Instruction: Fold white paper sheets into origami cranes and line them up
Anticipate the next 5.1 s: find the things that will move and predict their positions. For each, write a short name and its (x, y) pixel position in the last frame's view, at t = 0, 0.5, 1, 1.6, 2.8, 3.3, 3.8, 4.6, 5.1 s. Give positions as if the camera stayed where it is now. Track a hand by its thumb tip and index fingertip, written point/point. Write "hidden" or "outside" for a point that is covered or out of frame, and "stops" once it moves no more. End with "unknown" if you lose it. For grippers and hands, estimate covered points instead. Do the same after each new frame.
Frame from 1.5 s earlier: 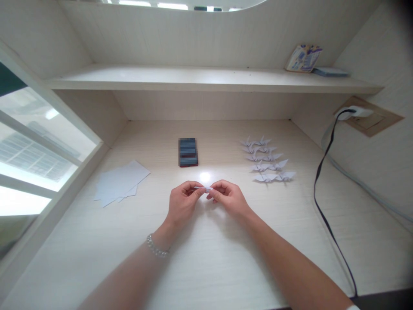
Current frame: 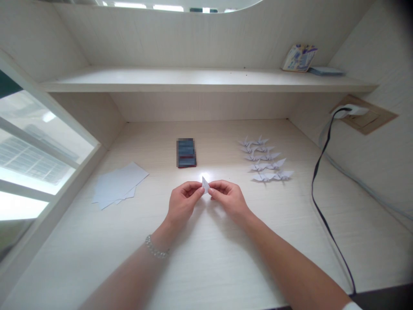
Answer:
partly folded white paper crane: (206, 186) (206, 188) (205, 189) (205, 191) (206, 192) (207, 193) (206, 192) (209, 199) (209, 201)
left hand: (204, 191)/(203, 186) (206, 192)/(204, 183) (206, 191)/(207, 189) (208, 193)/(208, 193) (206, 191)/(206, 189) (207, 193)/(207, 190) (206, 191)/(206, 190) (209, 194)/(211, 196) (211, 196)/(211, 198)

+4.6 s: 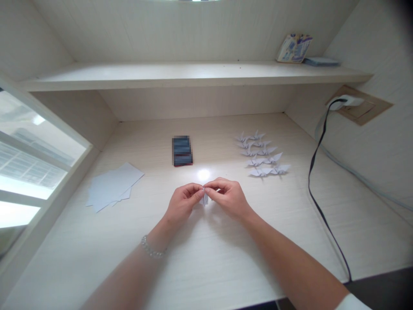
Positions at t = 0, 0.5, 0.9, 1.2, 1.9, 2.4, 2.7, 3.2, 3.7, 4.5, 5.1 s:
partly folded white paper crane: (205, 197) (205, 199) (205, 200) (204, 199) (203, 198) (205, 199) (205, 199) (200, 200) (202, 190) (205, 188) (203, 191)

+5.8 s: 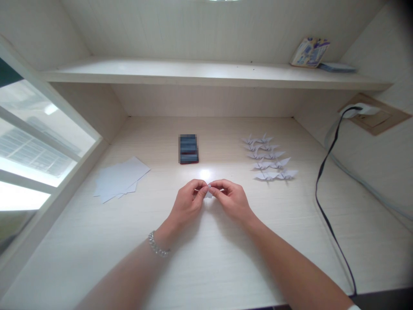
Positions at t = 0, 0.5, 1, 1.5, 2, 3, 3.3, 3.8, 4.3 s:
left hand: (208, 188)/(209, 190) (208, 190)/(209, 191) (208, 190)/(208, 192) (208, 189)/(210, 192) (207, 189)/(210, 191) (214, 195)/(211, 185) (213, 196)/(209, 185) (208, 189)/(203, 180) (207, 187)/(205, 189)
right hand: (212, 188)/(209, 187) (211, 190)/(209, 189) (210, 190)/(209, 190) (211, 190)/(210, 189) (211, 190)/(209, 189) (213, 186)/(212, 186) (212, 188)/(211, 187) (209, 191)/(209, 193) (208, 195)/(208, 202)

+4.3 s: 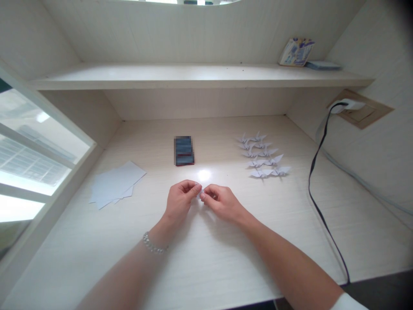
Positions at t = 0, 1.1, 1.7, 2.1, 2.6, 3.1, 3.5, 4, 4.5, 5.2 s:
partly folded white paper crane: (201, 192) (203, 189) (206, 192) (205, 192) (206, 192) (207, 195) (208, 195) (208, 194) stops
left hand: (202, 187)/(201, 190) (203, 187)/(201, 188) (206, 190)/(206, 190) (205, 188)/(204, 192) (206, 189)/(206, 194) (207, 190)/(208, 196) (209, 194)/(211, 194) stops
right hand: (203, 195)/(203, 202) (207, 190)/(205, 189) (206, 193)/(207, 191) (207, 192)/(207, 190) (207, 191)/(209, 185) (212, 195)/(210, 193) (215, 194)/(212, 194) (215, 191)/(211, 193) (214, 190)/(211, 192) (211, 190)/(209, 192)

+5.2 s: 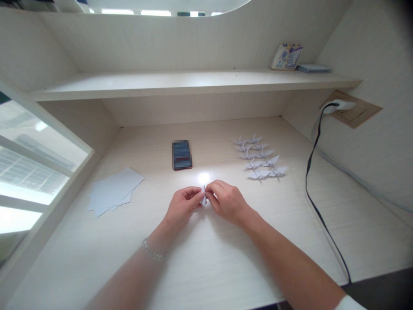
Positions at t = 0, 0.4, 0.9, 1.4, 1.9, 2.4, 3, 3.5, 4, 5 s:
left hand: (205, 195)/(206, 195) (205, 194)/(205, 195) (204, 192)/(203, 192) (202, 193)/(201, 191) (203, 194)/(202, 192) (203, 193)/(203, 195) (199, 190)/(199, 189) (203, 193)/(202, 184) (203, 193)/(199, 184) (205, 195)/(204, 192)
right hand: (209, 193)/(207, 196) (208, 194)/(204, 196) (209, 194)/(202, 195) (207, 194)/(204, 194) (207, 195)/(206, 197) (207, 196)/(206, 198) (206, 192)/(205, 192) (207, 192)/(206, 196) (207, 189)/(207, 193) (207, 189)/(203, 187)

